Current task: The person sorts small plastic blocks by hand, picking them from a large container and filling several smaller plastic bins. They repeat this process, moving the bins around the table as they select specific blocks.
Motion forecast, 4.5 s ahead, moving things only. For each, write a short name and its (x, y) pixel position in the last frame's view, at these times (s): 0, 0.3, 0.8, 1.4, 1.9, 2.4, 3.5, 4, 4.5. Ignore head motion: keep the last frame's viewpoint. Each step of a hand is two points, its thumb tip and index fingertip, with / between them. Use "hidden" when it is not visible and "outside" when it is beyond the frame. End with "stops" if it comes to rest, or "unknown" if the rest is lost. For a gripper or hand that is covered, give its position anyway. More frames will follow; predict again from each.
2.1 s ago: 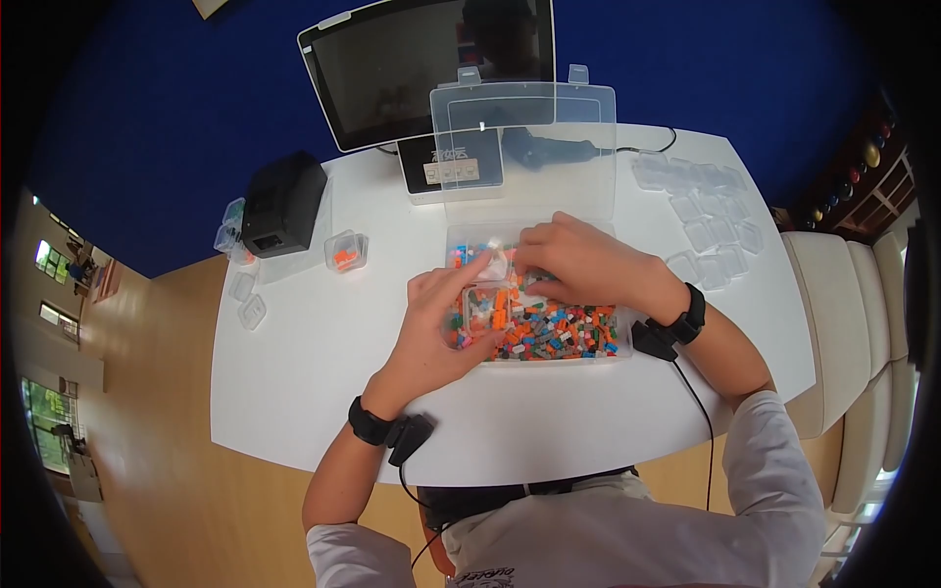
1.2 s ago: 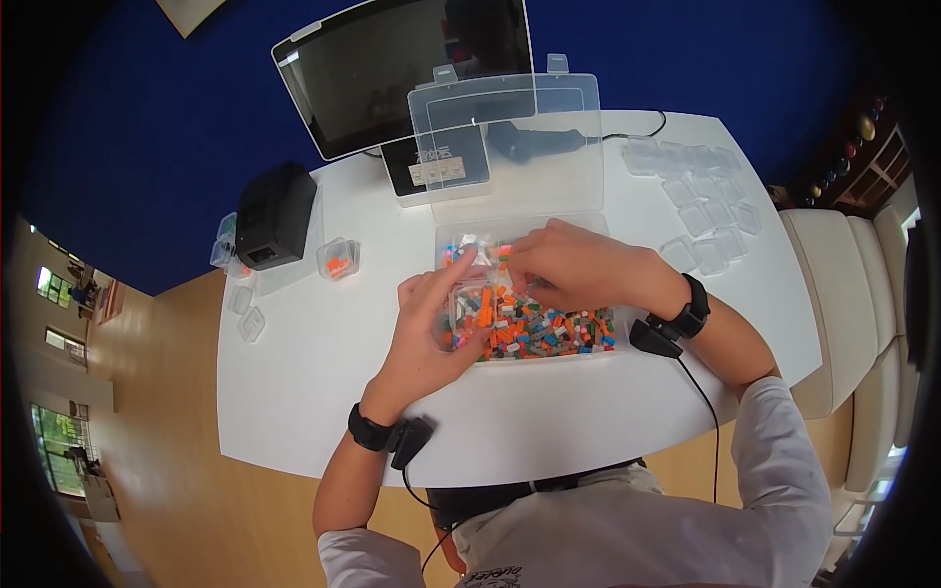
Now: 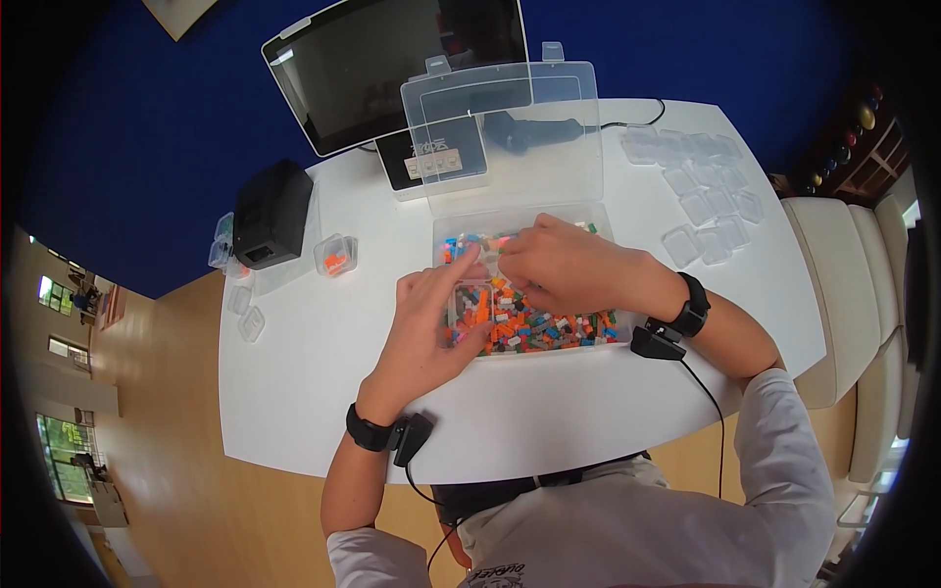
long orange plastic block: hidden hidden hidden hidden (487, 290) (497, 288) (493, 322) (491, 318) (481, 312)
right hand: (533, 290)/(535, 287) (536, 292)/(524, 282) (528, 287)/(522, 280) (533, 276)/(530, 271) (524, 293)/(507, 283) (516, 294)/(483, 278) (507, 319)/(504, 312) (509, 315)/(496, 309) (520, 287)/(516, 290)

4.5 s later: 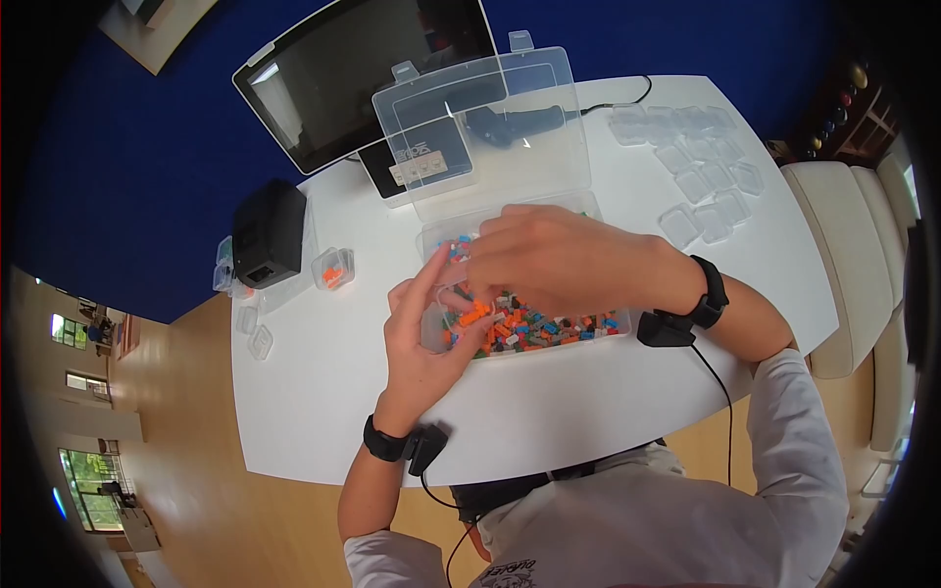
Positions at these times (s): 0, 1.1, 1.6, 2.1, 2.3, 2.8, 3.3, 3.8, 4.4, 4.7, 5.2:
small clear plastic bin with hinged lid: (462, 306) (443, 290) (427, 277) (430, 281) (438, 285) (444, 285) (444, 282) (443, 282) (442, 286) (441, 287) (446, 296)
long orange plastic block: (473, 315) (454, 305) (439, 293) (442, 296) (448, 300) (452, 301) (450, 298) (448, 298) (449, 301) (446, 302) (454, 307)
left hand: (484, 326)/(452, 247) (471, 309)/(413, 237) (447, 292)/(379, 234) (453, 295)/(387, 235) (465, 305)/(394, 235) (469, 307)/(403, 238) (467, 303)/(403, 238) (466, 302)/(405, 239) (464, 306)/(408, 243) (461, 303)/(408, 241) (470, 310)/(426, 244)
right hand: (508, 286)/(504, 291) (518, 261)/(498, 254) (515, 272)/(494, 260) (513, 287)/(497, 288) (512, 288)/(498, 285) (507, 289)/(497, 280) (517, 283)/(509, 281) (509, 287)/(492, 276) (505, 340)/(501, 325) (501, 327)/(504, 310) (469, 284)/(464, 277)

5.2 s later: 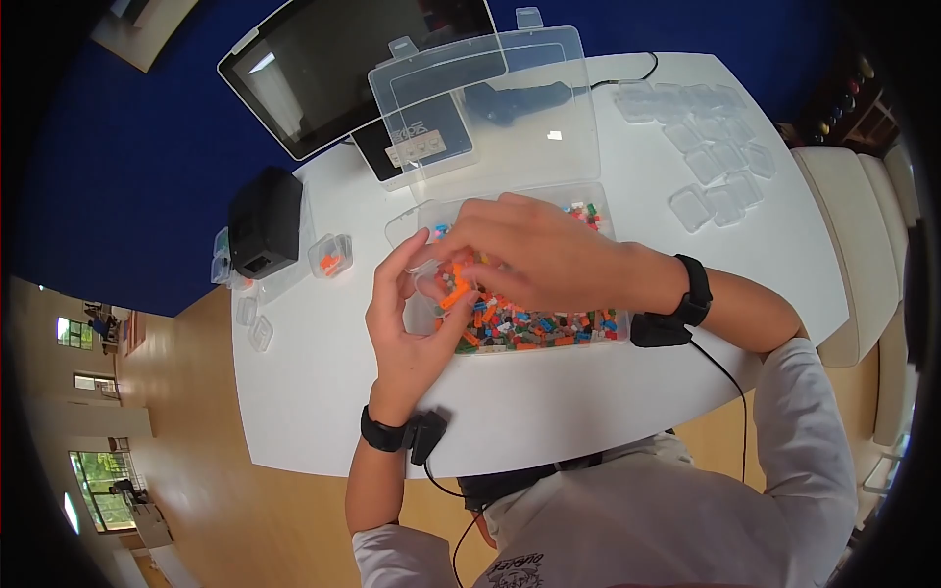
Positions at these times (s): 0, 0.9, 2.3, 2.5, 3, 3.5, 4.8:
left hand: (471, 297)/(422, 229) (480, 307)/(429, 225) (487, 318)/(433, 220) (490, 323)/(432, 220) (486, 320)/(433, 221) (481, 315)/(426, 218) (461, 309)/(395, 215)
right hand: (468, 272)/(463, 264) (479, 265)/(469, 258) (471, 273)/(452, 237) (476, 269)/(439, 217) (477, 272)/(443, 222) (476, 267)/(452, 229) (500, 293)/(493, 272)

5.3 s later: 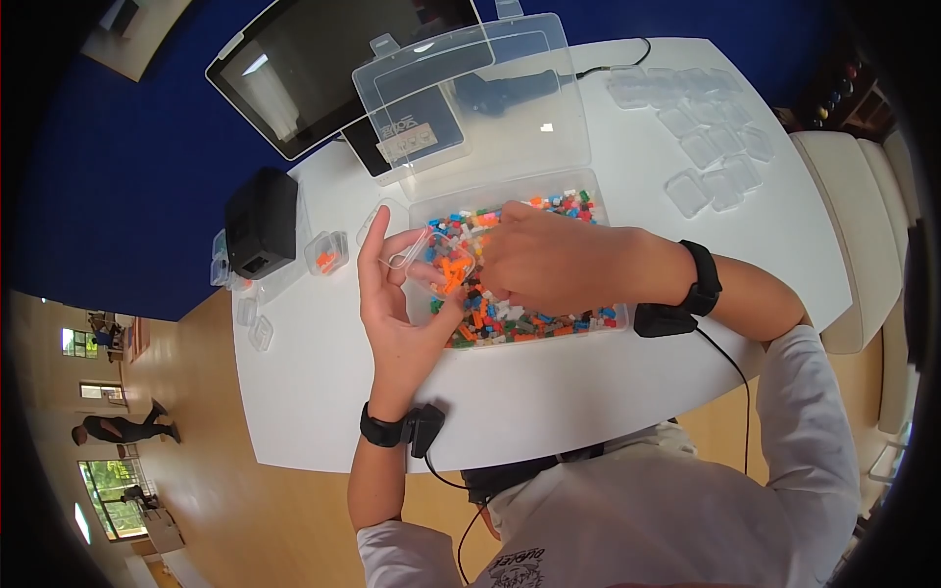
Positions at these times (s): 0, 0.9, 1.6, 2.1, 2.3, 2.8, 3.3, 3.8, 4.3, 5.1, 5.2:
small clear plastic bin with hinged lid: (440, 265) (447, 275) (447, 278) (447, 280) (351, 247) (362, 240) stops
small clear plastic bin with hinged lid: (687, 193) (687, 193) (687, 193) (687, 193) (687, 193) (687, 193) (686, 189) (686, 185) (485, 343) (415, 320) (418, 317)
left hand: (455, 296)/(386, 210) (467, 303)/(403, 209) (456, 312)/(364, 217) (444, 300)/(409, 253) (365, 262)/(329, 236) (354, 260)/(354, 243) (341, 266)/(353, 246) (423, 282)/(435, 273) (478, 336)/(440, 243) (477, 317)/(411, 233) (472, 309)/(418, 238)
right hand: (528, 295)/(531, 295) (481, 271)/(445, 266) (464, 293)/(425, 255) (466, 286)/(449, 272) (466, 275)/(440, 250) (469, 258)/(450, 235) (608, 137)/(603, 117) (698, 225)/(665, 184) (510, 359)/(457, 323) (453, 307)/(397, 317) (458, 295)/(405, 305)

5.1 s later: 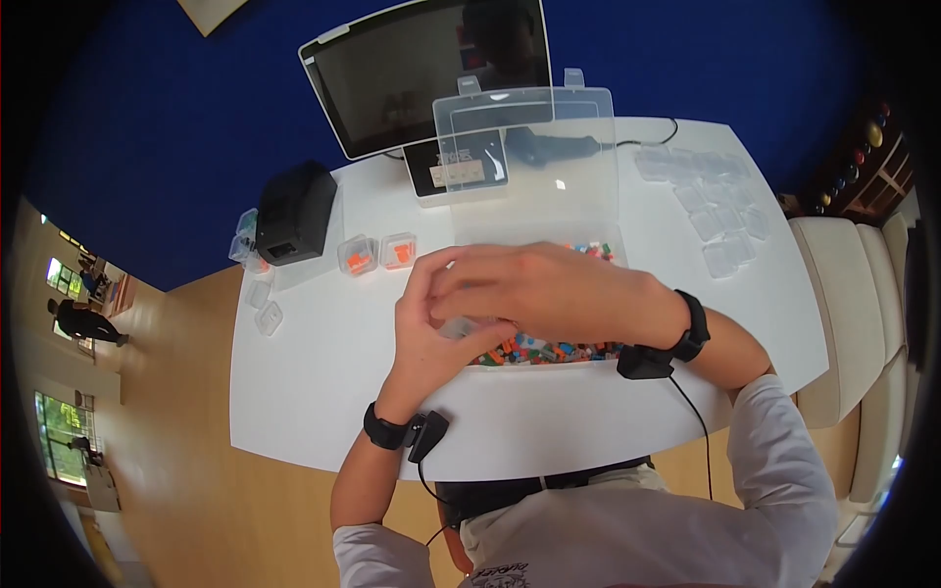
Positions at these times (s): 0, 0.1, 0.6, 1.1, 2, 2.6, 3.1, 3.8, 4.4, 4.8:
small clear plastic bin with hinged lid: (459, 323) (461, 322) (477, 290) (480, 301) (498, 294) stops
left hand: (513, 331)/(468, 249) (504, 326)/(472, 255) (488, 304)/(452, 265) (499, 314)/(488, 273) (499, 323)/(497, 265) (500, 323)/(497, 265) (503, 325)/(501, 269) stops
right hand: (494, 318)/(447, 316) (501, 309)/(458, 307) (490, 238)/(499, 227) (540, 293)/(553, 287) (554, 273)/(557, 256) (564, 303)/(564, 299) (557, 291)/(554, 288) (550, 285)/(549, 283) (547, 299)/(541, 293) (550, 309)/(555, 305)

